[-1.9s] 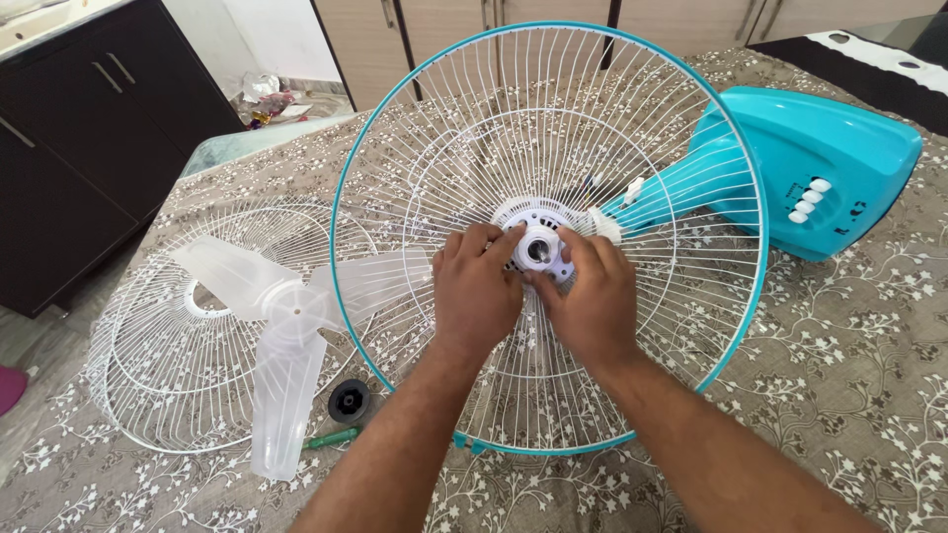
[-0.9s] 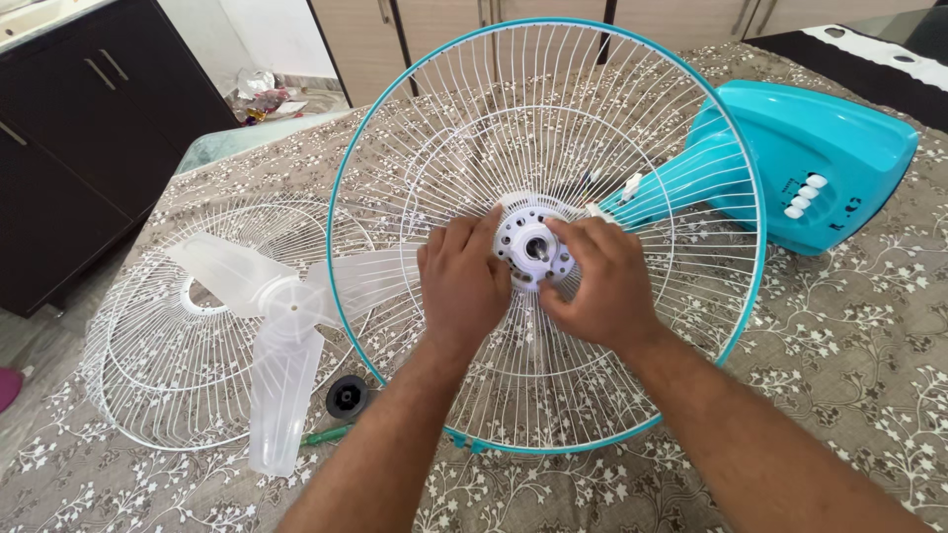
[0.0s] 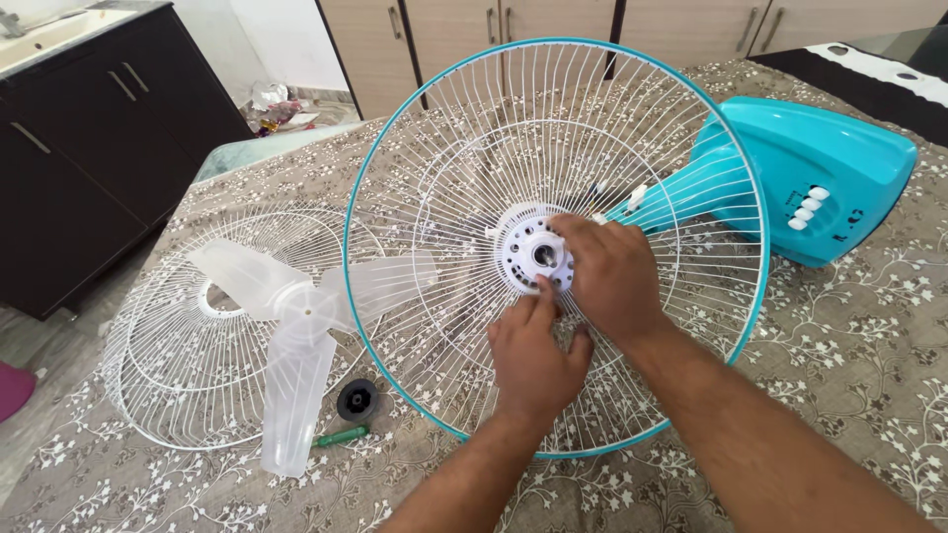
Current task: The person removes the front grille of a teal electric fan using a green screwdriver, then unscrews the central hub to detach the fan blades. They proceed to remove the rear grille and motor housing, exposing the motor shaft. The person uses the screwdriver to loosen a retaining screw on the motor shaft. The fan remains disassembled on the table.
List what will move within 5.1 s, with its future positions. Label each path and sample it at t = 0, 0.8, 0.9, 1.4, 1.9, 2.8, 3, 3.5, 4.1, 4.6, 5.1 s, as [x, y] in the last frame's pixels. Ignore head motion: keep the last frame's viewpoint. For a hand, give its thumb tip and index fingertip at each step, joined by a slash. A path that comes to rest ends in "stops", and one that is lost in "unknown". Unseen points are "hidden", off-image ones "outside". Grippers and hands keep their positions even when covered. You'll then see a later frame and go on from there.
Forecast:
left hand: [583, 334]/[543, 277] [526, 275]/[532, 232] [525, 274]/[532, 230] [545, 304]/[533, 274] [472, 306]/[458, 275] [378, 326]/[405, 318] [373, 321]/[399, 315] [375, 320]/[401, 313] [379, 320]/[404, 314] [376, 315]/[403, 311] [374, 311]/[401, 308]
right hand: [558, 248]/[551, 222] [541, 285]/[572, 241] [541, 281]/[571, 241] [572, 255]/[547, 231] [528, 279]/[535, 237] [528, 278]/[532, 241] [540, 280]/[524, 236] [542, 282]/[521, 262] [547, 280]/[529, 260] [514, 280]/[553, 228] [534, 279]/[551, 237]

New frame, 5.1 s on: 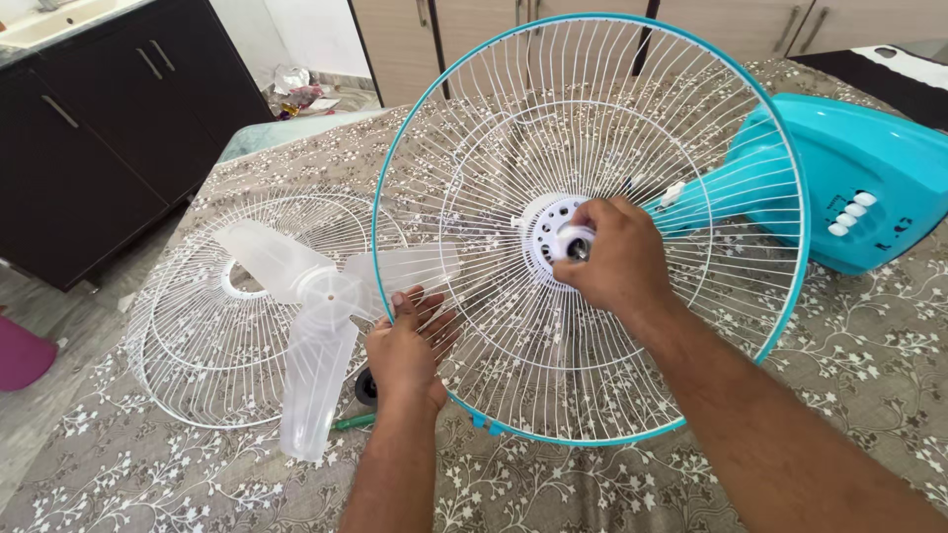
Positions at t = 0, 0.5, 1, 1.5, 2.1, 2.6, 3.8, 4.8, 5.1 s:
white plastic ring nut: [575, 247] [581, 260] [868, 213] [717, 290] [667, 257] [668, 246] hidden [594, 323] [595, 321]
teal-rimmed wire fan grille: [578, 234] [581, 234] [576, 223] [556, 172] [546, 163] [546, 139] [485, 108] [473, 148] [474, 146]
teal fan body with white motor: [745, 187] [745, 187] [741, 173] [729, 151] [712, 138] [718, 149] [735, 198] [723, 206] [723, 202]
left hand: [398, 291]/[423, 291] [397, 293]/[424, 293] [397, 293]/[426, 294] [403, 275]/[440, 273] [454, 292]/[448, 269] [448, 283]/[445, 254] [401, 266]/[424, 252] [433, 195]/[435, 202] [441, 188]/[440, 201]
right hand: [560, 268]/[580, 226] [573, 277]/[567, 249] [828, 205]/[870, 191] [728, 272]/[714, 259] [695, 217]/[661, 226] [710, 222]/[668, 216] [645, 217]/[574, 237] [598, 278]/[579, 296] [610, 280]/[583, 302]

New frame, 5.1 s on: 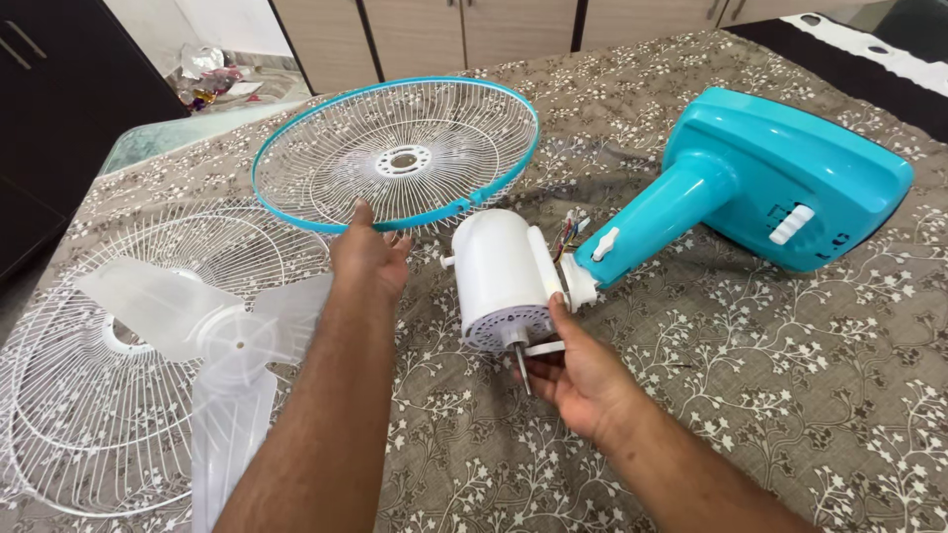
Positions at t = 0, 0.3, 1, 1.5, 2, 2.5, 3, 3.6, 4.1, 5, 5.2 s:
white plastic ring nut: [545, 348] [582, 336] [516, 358] [333, 377] outside outside stops
teal fan body with white motor: [667, 210] [660, 216] [660, 216] [660, 216] [660, 216] [660, 216] [660, 216] [660, 216] [661, 212] [688, 240] [691, 241]
green screwdriver: [276, 514] [276, 514] [276, 514] [276, 514] [276, 514] [276, 514] [292, 501] [465, 374] [496, 366] stops
left hand: [364, 210]/[369, 222] [368, 219]/[374, 230] [486, 368]/[491, 345] [311, 397]/[318, 383] outside [296, 518]/[283, 487] [292, 497]/[293, 482] [493, 366]/[499, 378] [524, 359]/[529, 386] [526, 355]/[530, 373] [521, 357]/[523, 383]
right hand: [556, 304]/[531, 328] [596, 303]/[576, 317] [513, 361]/[510, 332] [496, 405]/[505, 371] [498, 428]/[504, 382] [508, 425]/[533, 351] [566, 367]/[560, 345] [668, 268]/[653, 278] [648, 214]/[633, 219] [645, 239]/[643, 243] [646, 247]/[638, 253]

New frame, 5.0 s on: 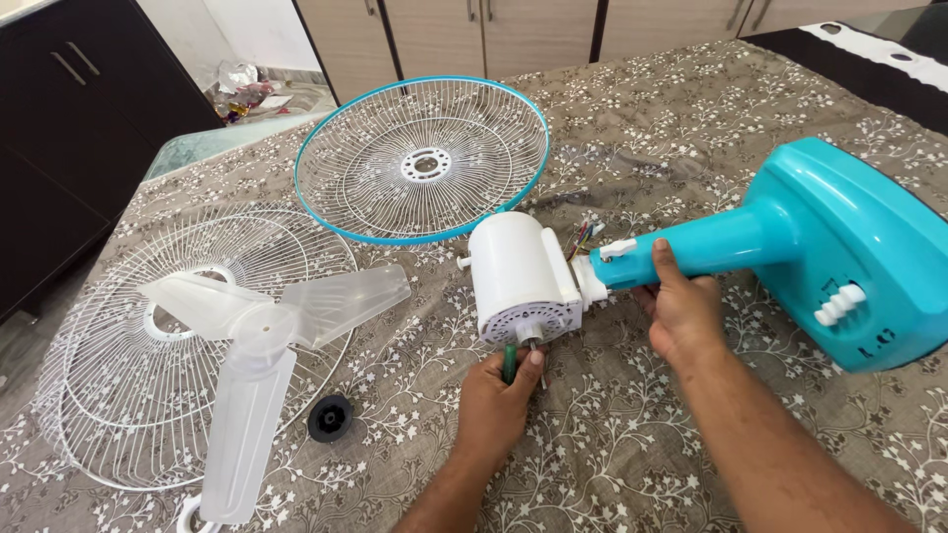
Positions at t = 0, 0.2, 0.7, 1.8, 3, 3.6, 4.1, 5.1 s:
green screwdriver: [511, 363] [508, 364] [516, 369] [603, 370] [567, 365] [563, 367] [548, 345] [557, 357]
left hand: [538, 357]/[542, 375] [534, 358]/[535, 385] [523, 389]/[531, 383] [517, 346]/[464, 297] [534, 353]/[478, 298] [541, 359]/[477, 301] [536, 360]/[478, 302] [521, 353]/[491, 332]
right hand: [660, 244]/[659, 249] [661, 252]/[653, 259] [574, 360]/[572, 381] [619, 385]/[588, 357] [577, 355]/[553, 365] [568, 347]/[549, 362] [550, 350]/[550, 359] [549, 364]/[563, 356]

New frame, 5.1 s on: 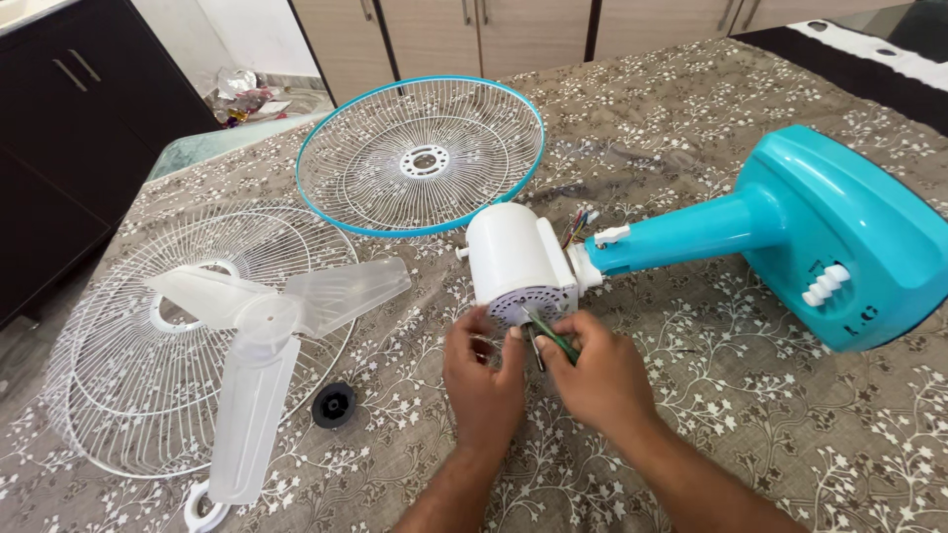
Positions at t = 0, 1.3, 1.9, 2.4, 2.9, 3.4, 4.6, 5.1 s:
green screwdriver: [552, 338] [511, 379] [510, 377] [513, 372] [514, 378] [520, 383] [510, 385] [506, 369]
left hand: [517, 333]/[488, 315] [509, 350]/[520, 364] [505, 342]/[521, 352] [505, 343]/[519, 349] [518, 359]/[519, 379] [520, 354]/[534, 381] [499, 353]/[514, 368] [493, 353]/[514, 357]
right hand: [545, 345]/[558, 337] [516, 399]/[512, 393] [516, 393]/[513, 388] [518, 397]/[516, 392] [517, 401]/[520, 395] [555, 319]/[546, 351] [525, 340]/[539, 360] [524, 338]/[533, 357]

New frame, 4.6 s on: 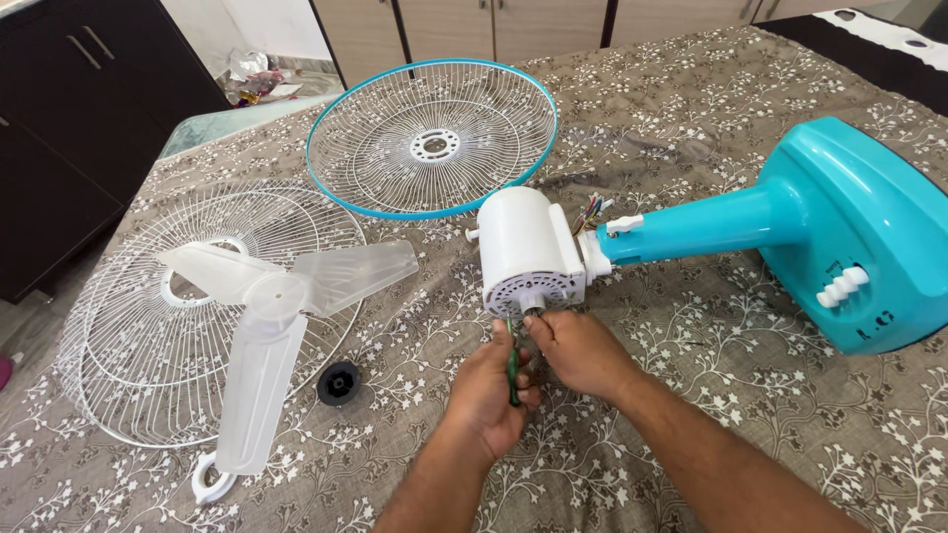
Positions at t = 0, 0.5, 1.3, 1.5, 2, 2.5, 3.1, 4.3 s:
right hand: [529, 321]/[541, 343] [528, 319]/[536, 339] [527, 319]/[538, 345] [526, 317]/[539, 341] [527, 317]/[540, 341] [544, 333]/[538, 375] [520, 380]/[520, 386] [521, 367]/[513, 376]

